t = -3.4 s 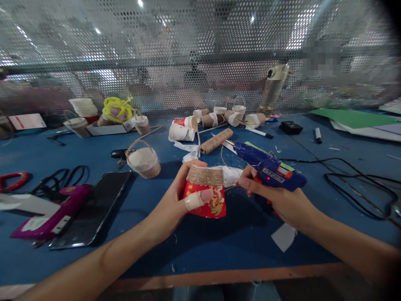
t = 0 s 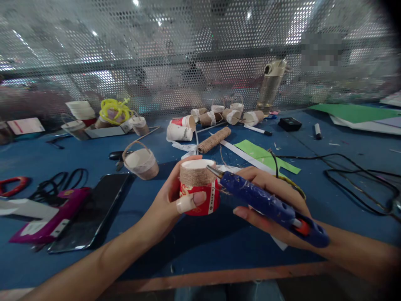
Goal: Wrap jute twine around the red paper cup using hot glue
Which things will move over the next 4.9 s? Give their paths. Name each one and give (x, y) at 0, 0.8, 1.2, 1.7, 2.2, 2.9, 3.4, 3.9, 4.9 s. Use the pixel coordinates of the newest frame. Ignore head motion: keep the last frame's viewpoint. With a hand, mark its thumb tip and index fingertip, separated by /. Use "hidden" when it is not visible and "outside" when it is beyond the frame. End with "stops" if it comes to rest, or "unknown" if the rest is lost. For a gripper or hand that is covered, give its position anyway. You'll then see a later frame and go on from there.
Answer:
red paper cup wrapped with twine: (199, 188) (194, 185) (193, 182) (191, 181) (194, 182) (191, 181) (196, 184) (200, 184) (206, 191)
blue hot glue gun: (269, 206) (278, 214) (278, 214) (276, 214) (277, 215) (277, 205) (273, 177) (265, 176) (262, 169)
left hand: (207, 193)/(201, 160) (201, 191)/(193, 153) (205, 193)/(191, 154) (204, 190)/(190, 153) (201, 188)/(193, 151) (200, 190)/(192, 155) (204, 195)/(197, 157) (214, 192)/(198, 159) (217, 193)/(207, 167)
right hand: (236, 216)/(250, 209) (251, 207)/(270, 216) (256, 198)/(270, 210) (248, 201)/(265, 209) (253, 203)/(271, 211) (252, 204)/(270, 209) (243, 181)/(258, 192) (231, 198)/(237, 191) (230, 186)/(243, 193)

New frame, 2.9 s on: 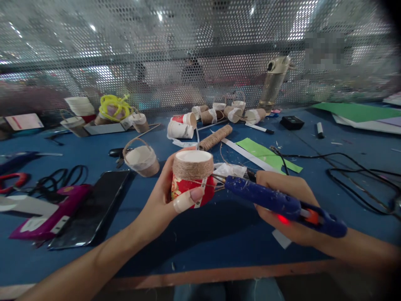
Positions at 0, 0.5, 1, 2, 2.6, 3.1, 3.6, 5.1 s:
red paper cup wrapped with twine: (193, 179) (198, 182) (202, 182) (208, 189) (210, 191) (212, 192) (210, 192) (206, 185)
blue hot glue gun: (279, 203) (276, 175) (268, 174) (265, 167) (260, 168) (258, 168) (257, 170) (323, 170)
spool of jute twine: (216, 138) (216, 138) (216, 138) (216, 138) (216, 138) (216, 138) (216, 138) (214, 147)
left hand: (203, 188)/(194, 153) (206, 193)/(199, 154) (216, 189)/(199, 156) (220, 191)/(208, 165) (219, 195)/(211, 166) (220, 195)/(213, 165) (223, 200)/(214, 163) (211, 188)/(209, 159)
right hand: (254, 202)/(272, 208) (245, 180)/(261, 190) (233, 196)/(239, 190) (233, 184)/(245, 191) (233, 186)/(242, 188) (232, 184)/(243, 186) (232, 187)/(243, 177) (259, 179)/(277, 178)

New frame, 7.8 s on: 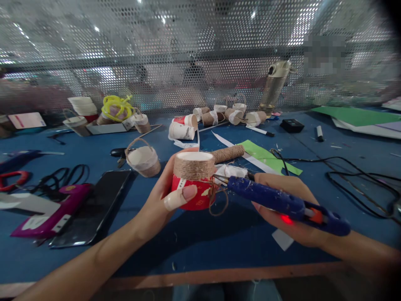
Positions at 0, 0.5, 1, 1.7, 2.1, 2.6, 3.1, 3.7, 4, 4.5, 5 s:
red paper cup wrapped with twine: (194, 181) (196, 180) (198, 180) (192, 170) (204, 184) (211, 186) (211, 186) (209, 187) (210, 188) (212, 191) (215, 192)
blue hot glue gun: (283, 204) (283, 206) (282, 176) (298, 162) (279, 164) (267, 177) (270, 179) (279, 177) (274, 171) (270, 170) (266, 170)
left hand: (199, 184)/(196, 148) (198, 183)/(197, 150) (202, 183)/(197, 152) (193, 166)/(190, 150) (206, 187)/(200, 157) (220, 192)/(209, 162) (221, 191)/(208, 163) (219, 189)/(208, 165) (218, 186)/(208, 166) (220, 188)/(211, 167) (219, 193)/(213, 167)
right hand: (254, 204)/(271, 211) (255, 206)/(274, 212) (249, 180)/(264, 193) (258, 170)/(271, 178) (246, 171)/(249, 167) (229, 199)/(239, 186) (233, 193)/(242, 189) (239, 186)/(248, 188) (237, 182)/(251, 189) (235, 183)/(249, 185) (235, 185)/(247, 183)

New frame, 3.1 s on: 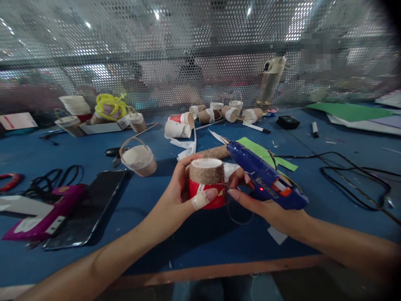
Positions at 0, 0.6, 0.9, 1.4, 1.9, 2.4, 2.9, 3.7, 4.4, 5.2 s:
red paper cup wrapped with twine: (207, 184) (204, 185) (205, 186) (208, 189) (210, 190) (210, 192) (209, 188) (194, 176) stops
blue hot glue gun: (264, 176) (273, 173) (267, 167) (264, 167) (261, 167) (259, 169) (260, 170) (277, 199) (275, 206) (276, 199)
left hand: (217, 188)/(204, 161) (215, 187)/(203, 163) (213, 184)/(204, 164) (215, 186)/(207, 165) (214, 191)/(209, 165) (216, 196)/(214, 161) (214, 189)/(213, 165) (190, 183)/(197, 155) (195, 186)/(189, 150) (192, 180)/(197, 153)
right hand: (229, 191)/(237, 186) (234, 183)/(243, 185) (231, 179)/(246, 186) (230, 180)/(244, 182) (230, 182)/(242, 180) (229, 185)/(241, 181) (229, 184)/(241, 182) (246, 200)/(258, 205) (253, 206)/(270, 213) (250, 200)/(268, 206)

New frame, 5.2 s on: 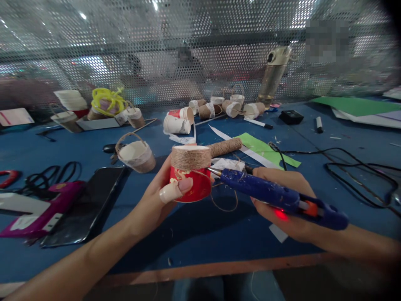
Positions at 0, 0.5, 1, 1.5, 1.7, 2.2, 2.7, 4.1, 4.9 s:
red paper cup wrapped with twine: (191, 174) (190, 173) (188, 173) (192, 172) (190, 170) (209, 183) (207, 181) (211, 187) (213, 185)
blue hot glue gun: (279, 196) (278, 196) (278, 196) (280, 198) (276, 189) (268, 176) (275, 169) (267, 163) (264, 168)
left hand: (191, 177)/(197, 149) (190, 179)/(198, 155) (184, 177)/(197, 152) (188, 175)/(194, 148) (187, 175)/(192, 150) (214, 191)/(208, 155) (214, 188)/(207, 153) (215, 195)/(208, 160) (221, 193)/(213, 157)
right hand: (252, 198)/(270, 204) (251, 197)/(269, 204) (253, 197)/(269, 204) (252, 198)/(267, 205) (251, 191)/(265, 200) (230, 194)/(242, 179) (233, 183)/(244, 182) (234, 177)/(248, 181) (230, 182)/(244, 179)

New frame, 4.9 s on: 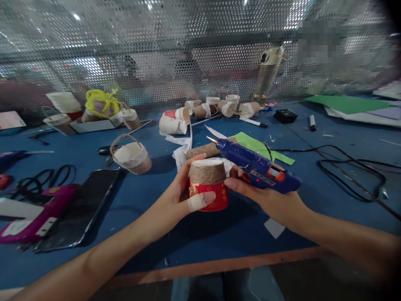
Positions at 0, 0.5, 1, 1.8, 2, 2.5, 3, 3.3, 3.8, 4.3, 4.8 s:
red paper cup wrapped with twine: (208, 185) (208, 185) (208, 187) (186, 177) (185, 177) (187, 176) (184, 177) (184, 176) (189, 178) (198, 180) (197, 180)
blue hot glue gun: (257, 166) (258, 167) (257, 170) (280, 198) (277, 197) (276, 206) (275, 200) (274, 194) (270, 176) (259, 172) (259, 173)
left hand: (216, 192)/(208, 157) (211, 195)/(207, 158) (219, 198)/(207, 157) (192, 180)/(188, 143) (191, 181)/(185, 141) (197, 187)/(184, 144) (192, 182)/(182, 141) (194, 175)/(185, 139) (191, 178)/(191, 146) (208, 180)/(201, 153) (209, 182)/(198, 154)
right hand: (224, 181)/(238, 178) (224, 182)/(238, 178) (225, 182)/(239, 178) (246, 196)/(262, 203) (246, 194)/(260, 201) (248, 198)/(269, 205) (244, 199)/(267, 202) (247, 195)/(262, 200) (241, 179)/(255, 186) (224, 198)/(230, 183) (228, 189)/(236, 189)

